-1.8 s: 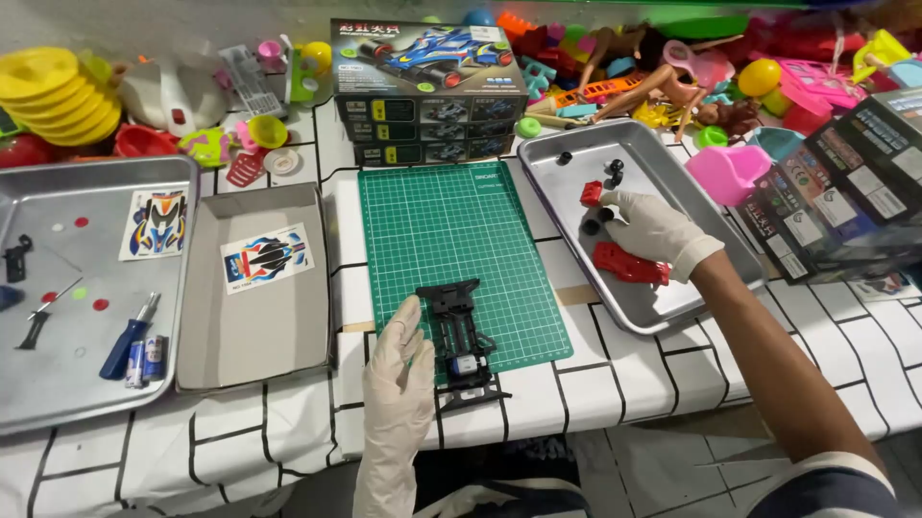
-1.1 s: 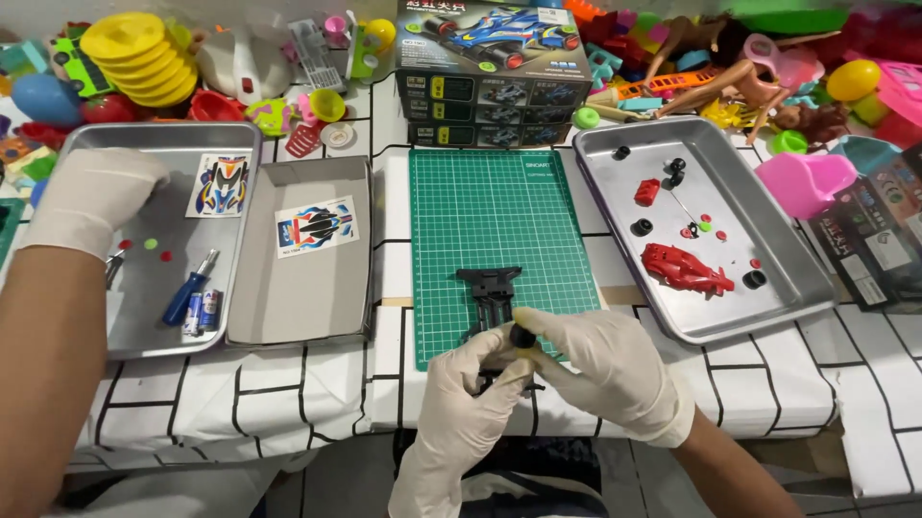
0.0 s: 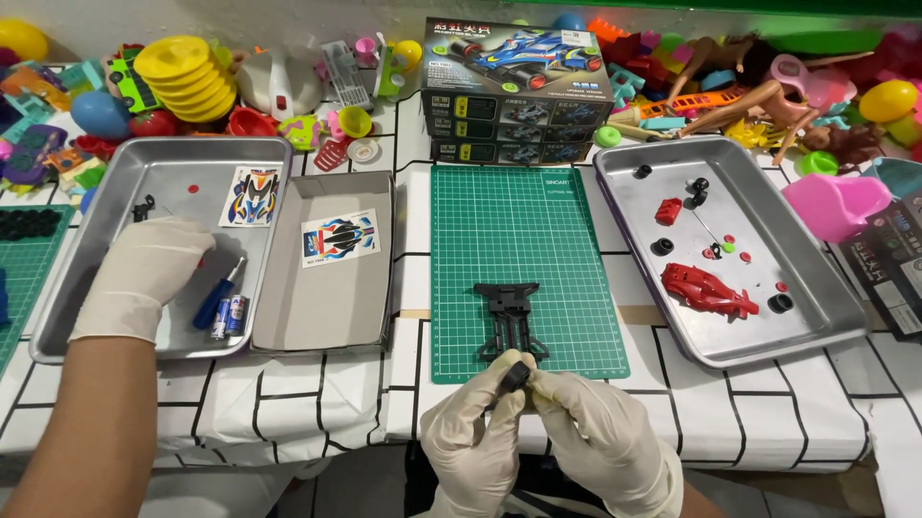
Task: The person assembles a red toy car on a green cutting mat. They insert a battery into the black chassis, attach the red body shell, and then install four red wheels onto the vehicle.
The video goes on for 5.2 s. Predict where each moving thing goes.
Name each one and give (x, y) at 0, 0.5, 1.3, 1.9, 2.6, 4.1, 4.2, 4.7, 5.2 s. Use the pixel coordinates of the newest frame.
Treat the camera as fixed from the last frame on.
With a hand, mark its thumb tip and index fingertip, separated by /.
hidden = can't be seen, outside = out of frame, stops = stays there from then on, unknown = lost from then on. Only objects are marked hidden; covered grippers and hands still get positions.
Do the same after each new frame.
black toy car chassis: (510, 331) (510, 331) (510, 331) (510, 331) (526, 344) (532, 319) (533, 320) (536, 320) (546, 322)
black wheel on metal axle: (516, 376) (526, 370) (554, 328) (507, 343) (588, 350) (565, 371) (560, 370) (557, 361) (566, 359)
left hand: (518, 390)/(495, 366) (510, 407)/(513, 358) (536, 351)/(534, 324) (520, 351)/(511, 325) (496, 360)/(535, 324) (547, 356)/(518, 298) (545, 358)/(518, 299) (548, 361)/(521, 303) (568, 387)/(538, 308)
right hand: (548, 391)/(537, 370) (562, 396)/(545, 364) (567, 355)/(556, 332) (583, 347)/(568, 335) (573, 362)/(575, 334) (572, 382)/(567, 359) (569, 374)/(562, 354) (566, 372)/(561, 346) (755, 260)/(745, 255)

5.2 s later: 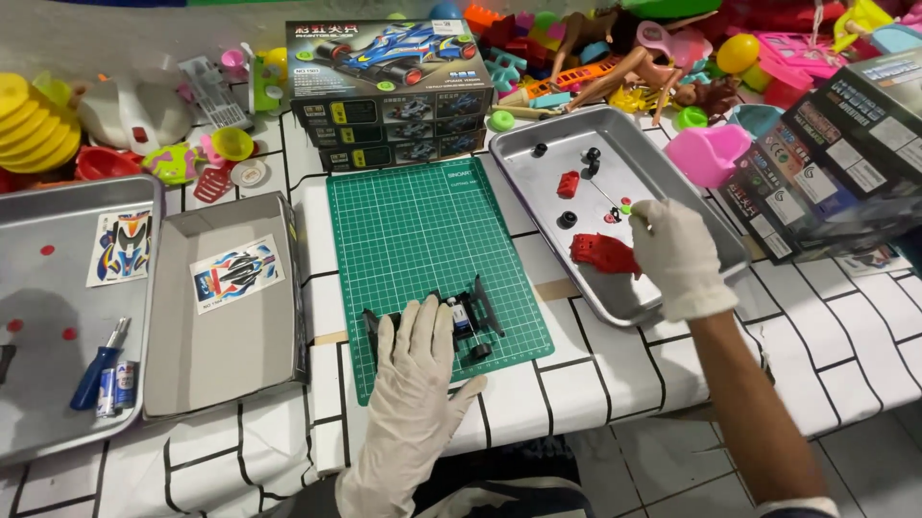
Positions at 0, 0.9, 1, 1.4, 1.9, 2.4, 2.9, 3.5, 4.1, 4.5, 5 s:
small green gear: (627, 210) hidden hidden hidden (455, 295) (457, 295) (456, 295) hidden hidden hidden (454, 291)
left hand: (488, 377)/(444, 306) (503, 378)/(451, 310) (504, 377)/(451, 306) (496, 372)/(450, 309) (498, 369)/(450, 303) (487, 365)/(444, 298) (455, 288)/(457, 279) (461, 290)/(459, 295) (454, 296)/(452, 305) (457, 294)/(449, 305) (456, 312)/(452, 297)
right hand: (635, 219)/(627, 216) (469, 279)/(471, 285) (460, 285)/(460, 292) (459, 289)/(467, 299) (457, 290)/(472, 296) (485, 293)/(470, 280) (485, 361)/(479, 334) (485, 355)/(482, 337) (495, 348)/(485, 348) (492, 350)/(485, 339) (493, 346)/(490, 331)

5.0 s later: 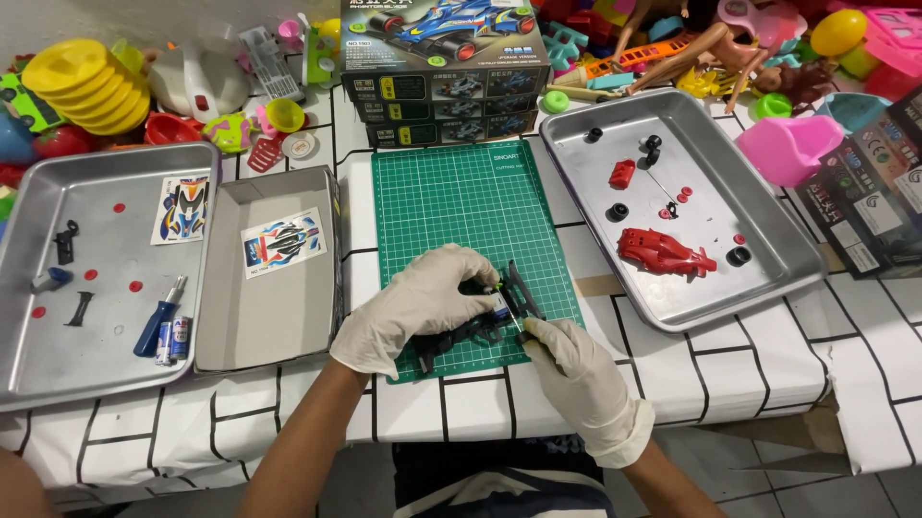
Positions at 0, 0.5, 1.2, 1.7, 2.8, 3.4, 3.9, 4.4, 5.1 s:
black toy car chassis: (475, 322) (488, 307) (488, 306) (492, 308) (487, 326) (489, 342) (491, 340) (493, 342) (484, 327)
black wheel on metal axle: (527, 338) (523, 337) (520, 332) (509, 329) (500, 367) (500, 367) (500, 367) (500, 367) (490, 362)
small green gear: (500, 285) (481, 313) stops
black wheel with tire: (617, 211) (617, 211) (617, 211) (617, 211) (627, 206) (510, 290) (500, 300) (504, 305) (488, 293)
left hand: (496, 302)/(493, 286) (504, 346)/(489, 283) (504, 349)/(488, 286) (505, 355)/(497, 282) (500, 364)/(475, 279) (512, 379)/(479, 292) (512, 374)/(479, 289) (511, 377)/(481, 289) (486, 359)/(460, 274)
right hand: (531, 340)/(530, 324) (522, 348)/(534, 330) (519, 345)/(530, 329) (513, 341)/(527, 322) (624, 218)/(626, 200) (513, 297)/(508, 284) (511, 297)/(509, 296) (516, 306)/(508, 299) (488, 359)/(484, 269)

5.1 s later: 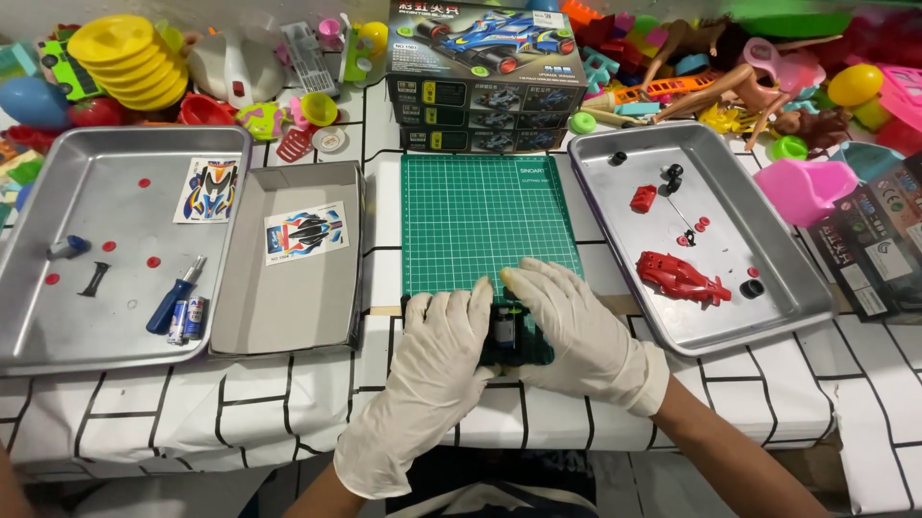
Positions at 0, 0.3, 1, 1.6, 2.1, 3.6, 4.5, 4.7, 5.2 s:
black toy car chassis: (500, 334) (500, 331) (501, 337) (503, 340) (505, 339) (487, 312) stops
black wheel on metal axle: (507, 368) (509, 360) (508, 367) (513, 370) (516, 367) (520, 334) stops
black wheel with tire: (509, 301) (508, 299) (508, 303) (509, 307) (511, 307) (511, 282) stops
left hand: (496, 366)/(481, 280) (499, 367)/(483, 280) (495, 372)/(483, 286) (498, 381)/(487, 290) (499, 378)/(491, 289) (476, 353)/(427, 283) (458, 349)/(427, 283) stops
right hand: (500, 366)/(507, 276) (492, 353)/(503, 275) (491, 369)/(500, 282) (510, 375)/(498, 293) (502, 377)/(503, 289) (650, 209)/(644, 192) (688, 186)/(690, 179) (672, 181)/(668, 168) (666, 175)/(660, 167)

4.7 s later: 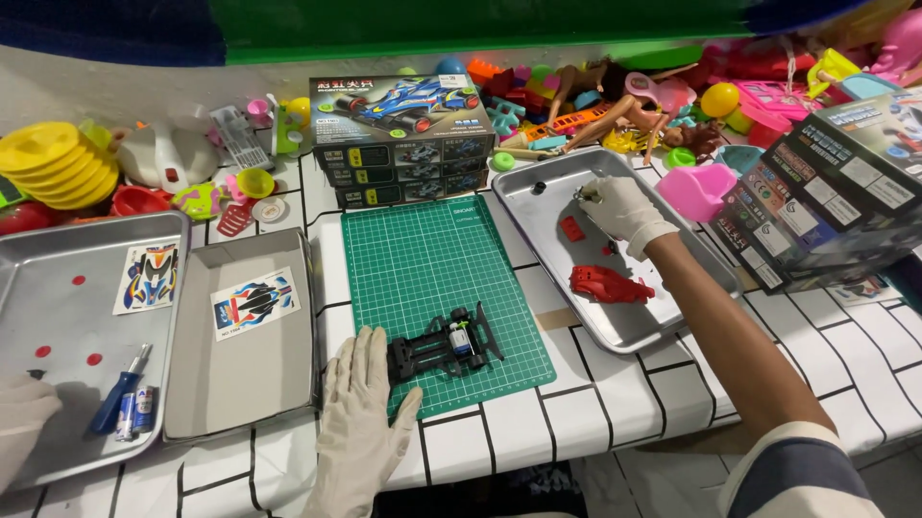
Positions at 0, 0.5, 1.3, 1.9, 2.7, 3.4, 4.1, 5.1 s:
black wheel with tire: (588, 193) (581, 191) (564, 196) (554, 202) stops
right hand: (586, 201)/(581, 190) (581, 197)/(575, 190) (570, 200)/(558, 196) (572, 195)/(559, 192) (566, 201)/(552, 196) (587, 217)/(553, 195) (587, 220)/(550, 201) (558, 205)/(551, 198)

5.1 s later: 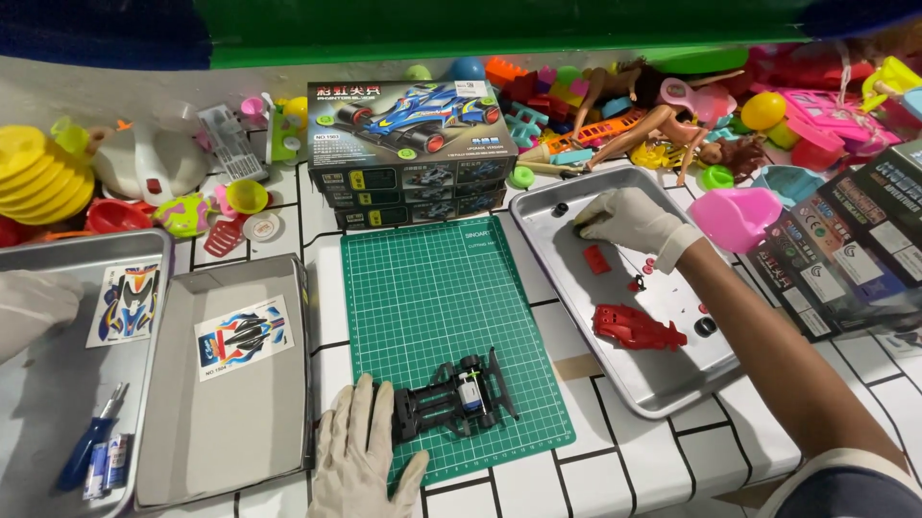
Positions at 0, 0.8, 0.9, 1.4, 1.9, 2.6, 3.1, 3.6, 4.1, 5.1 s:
black wheel with tire: (581, 229) (648, 273) (649, 276) (649, 287) (649, 287) hidden hidden hidden hidden hidden
black rubber tire: (705, 327) (705, 327) (705, 327) (705, 327) (706, 300) (567, 214) (567, 249) (584, 245) (593, 244) (575, 229)
small black wheel hub: (559, 210) (559, 210) (559, 210) (559, 210) (559, 210) (564, 217) (566, 252) (580, 249) (593, 245) (576, 230)
right hand: (584, 233)/(575, 224) (662, 264)/(643, 258) (661, 269)/(646, 265) (660, 279)/(642, 239) (708, 312)/(692, 296) (576, 225)/(568, 219) (576, 263)/(576, 263) (592, 254)/(577, 238) (605, 254)/(587, 237) (577, 234)/(565, 228)

